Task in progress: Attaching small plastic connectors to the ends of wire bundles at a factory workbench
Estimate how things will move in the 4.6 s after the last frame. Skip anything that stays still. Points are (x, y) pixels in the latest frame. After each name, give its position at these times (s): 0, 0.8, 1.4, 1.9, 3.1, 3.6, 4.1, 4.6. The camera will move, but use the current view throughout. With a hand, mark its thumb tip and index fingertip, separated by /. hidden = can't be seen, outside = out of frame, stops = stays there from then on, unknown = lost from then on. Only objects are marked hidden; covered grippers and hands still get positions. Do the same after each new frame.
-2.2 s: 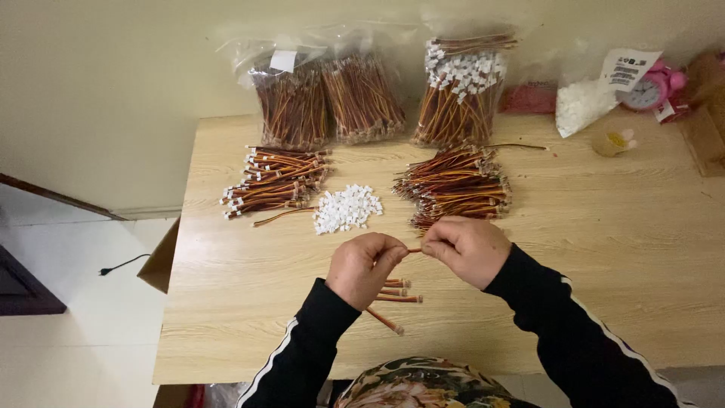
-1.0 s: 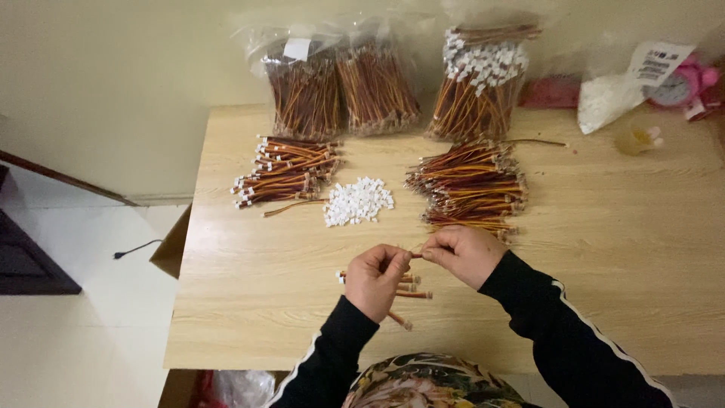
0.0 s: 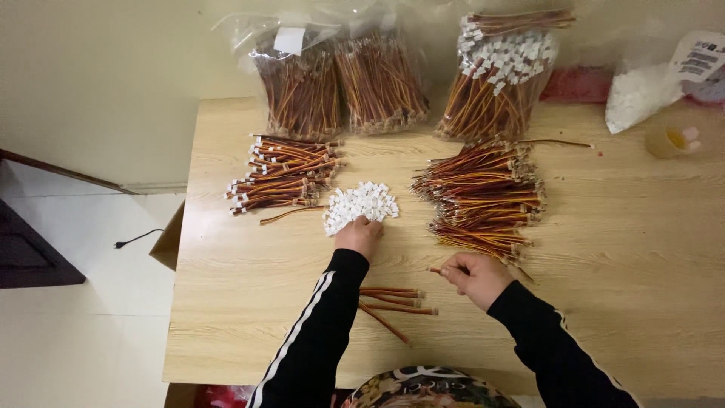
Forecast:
orange-brown wire bundle: (438, 271) (436, 275) (435, 290) stops
small white plastic connector: hidden (402, 265) (415, 277) (418, 281) (420, 281) stops
left hand: (382, 233)/(378, 230) (402, 269)/(403, 261) (410, 280)/(413, 269) (411, 284)/(415, 271) (411, 284)/(416, 272) (416, 283)/(420, 272) stops
right hand: (447, 271)/(446, 277) (447, 276)/(448, 281) (448, 294)/(453, 299) (449, 297)/(452, 299) (447, 293)/(454, 293) (449, 290)/(457, 292) (449, 291)/(457, 291) (447, 291)/(449, 291)

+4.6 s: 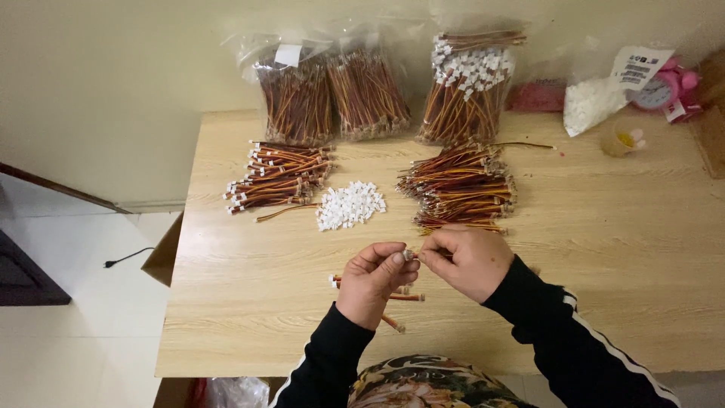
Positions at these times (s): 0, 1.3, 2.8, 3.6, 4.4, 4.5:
orange-brown wire bundle: (417, 255) (419, 254) (400, 260) (386, 253) (395, 234) (391, 231)
small white plastic connector: (407, 255) (410, 255) (392, 259) (380, 249) (390, 233) (385, 230)
left hand: (400, 256)/(403, 247) (402, 257)/(405, 249) (385, 266)/(388, 252) (373, 253)/(380, 241) (384, 236)/(388, 227) (380, 234)/(384, 225)
right hand: (425, 256)/(427, 257) (422, 257)/(432, 260) (401, 265)/(412, 265) (386, 259)/(391, 257) (397, 236)/(397, 235) (392, 233)/(393, 232)

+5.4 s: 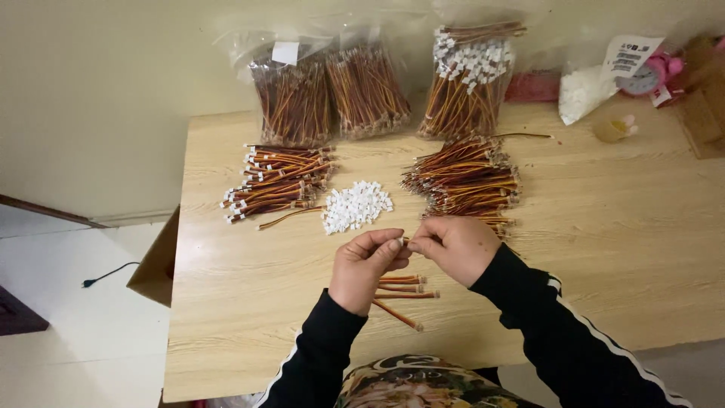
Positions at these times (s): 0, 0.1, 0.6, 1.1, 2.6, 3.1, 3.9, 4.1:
orange-brown wire bundle: (410, 241) (410, 242) (407, 243) (416, 251) (388, 288) (401, 292) stops
small white plastic connector: (402, 240) (402, 241) (399, 241) (409, 251) (349, 287) hidden hidden hidden
orange-brown wire bundle: hidden hidden hidden hidden (461, 229) (498, 206) (435, 253) (435, 245)
left hand: (398, 244)/(400, 234) (397, 244)/(400, 234) (392, 244)/(397, 234) (404, 255)/(408, 250) (350, 298)/(350, 292) (423, 258)/(422, 233) (430, 259)/(437, 261) (420, 259)/(426, 260)
right hand: (411, 246)/(418, 249) (410, 245)/(417, 250) (412, 243)/(418, 247) (415, 255)/(420, 258) (488, 230)/(489, 231) (513, 206)/(517, 204) (435, 238)/(440, 252) (449, 222)/(449, 238)

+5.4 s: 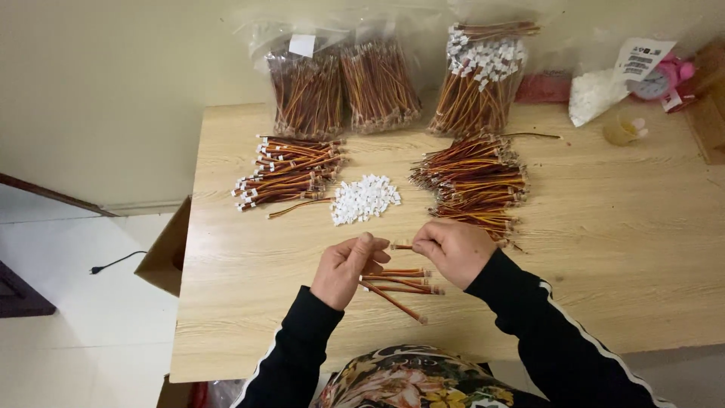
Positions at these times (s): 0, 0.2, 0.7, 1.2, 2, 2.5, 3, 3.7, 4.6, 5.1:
orange-brown wire bundle: (406, 247) (406, 250) (402, 262) (423, 270) (425, 255) (411, 256) (410, 264) (406, 268) stops
small white plastic connector: hidden hidden hidden hidden hidden (386, 253) (391, 258) (387, 258) (397, 266) (397, 268)
left hand: (370, 234)/(386, 245) (398, 254)/(397, 250) (394, 262)/(398, 263) (371, 249)/(368, 239) (380, 227)/(371, 225) (388, 257)/(387, 248) (387, 259)/(392, 248) (380, 259)/(384, 252) (385, 262)/(394, 258) (387, 263)/(398, 258)
right hand: (415, 245)/(420, 247) (414, 248)/(419, 250) (406, 262)/(412, 264) (427, 270)/(431, 273) (430, 255)/(433, 260) (418, 255)/(421, 261) (417, 265)/(419, 270) (411, 271)/(418, 275) stops

